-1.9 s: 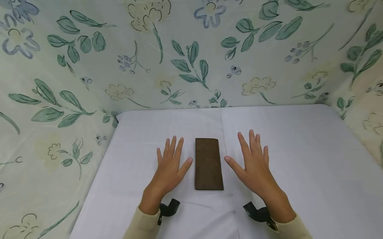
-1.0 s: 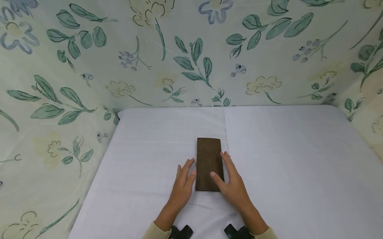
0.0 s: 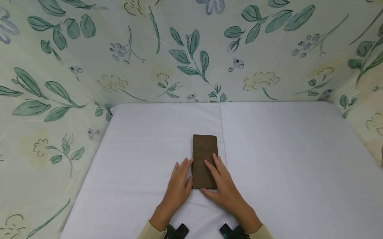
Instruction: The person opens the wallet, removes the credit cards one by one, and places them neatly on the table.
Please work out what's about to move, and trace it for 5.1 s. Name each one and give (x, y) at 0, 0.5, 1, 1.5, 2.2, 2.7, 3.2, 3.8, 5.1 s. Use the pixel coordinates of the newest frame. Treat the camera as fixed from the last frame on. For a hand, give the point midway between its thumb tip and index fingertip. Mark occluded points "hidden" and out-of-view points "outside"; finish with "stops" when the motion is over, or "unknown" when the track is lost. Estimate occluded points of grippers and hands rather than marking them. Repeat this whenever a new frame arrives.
brown leather wallet: (205, 161) (206, 161) (213, 162) (220, 162) stops
right hand: (207, 176) (208, 176) (231, 171) (251, 168) (252, 172) (252, 171) (252, 170) (251, 165) (243, 155)

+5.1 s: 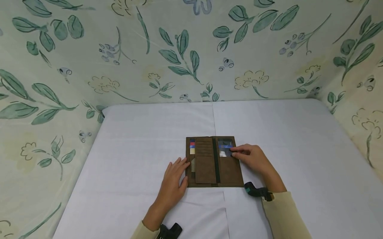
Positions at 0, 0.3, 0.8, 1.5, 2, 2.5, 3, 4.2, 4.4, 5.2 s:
right hand: (235, 153) (234, 154) (235, 153) (236, 152) (234, 150) (234, 140) (233, 142) (235, 141) stops

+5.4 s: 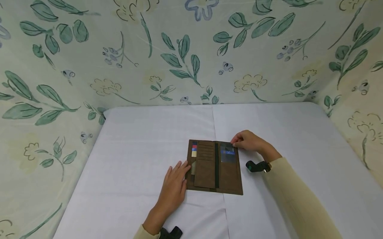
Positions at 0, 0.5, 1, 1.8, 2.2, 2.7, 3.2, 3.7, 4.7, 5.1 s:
brown leather wallet: (214, 167) (214, 167) (214, 167) (214, 169) (211, 171) stops
plain black card: (227, 146) (227, 144) (228, 145) (226, 144) (222, 146) (221, 146) (222, 147) (221, 148) (228, 139) (234, 140)
left hand: (190, 174) (190, 174) (190, 174) (190, 180) (192, 174) (198, 189) stops
right hand: (236, 145) (237, 140) (237, 143) (235, 140) (231, 140) (229, 142) (230, 144) (229, 146) (239, 137) (245, 134)

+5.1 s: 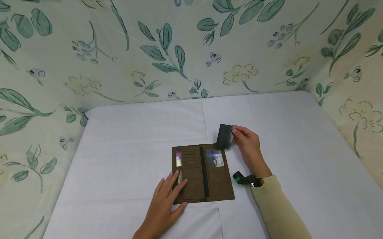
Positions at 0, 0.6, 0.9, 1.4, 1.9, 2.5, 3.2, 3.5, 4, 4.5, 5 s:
plain black card: (225, 137) (246, 139) (247, 140) (243, 141) stops
right hand: (236, 129) (254, 128) (256, 130) (253, 131) (254, 130) (230, 140) (223, 149) (222, 149) (219, 149) stops

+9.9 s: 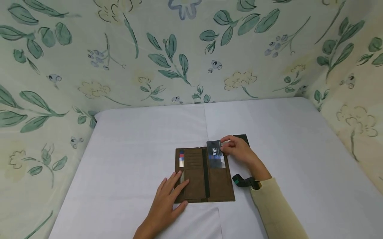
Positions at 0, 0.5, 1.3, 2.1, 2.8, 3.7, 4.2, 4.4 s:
dark VIP card: (214, 150) (215, 149) (236, 134) (255, 137) (257, 140) (256, 143) stops
right hand: (224, 145) (226, 144) (247, 130) (265, 130) (267, 134) (268, 137) stops

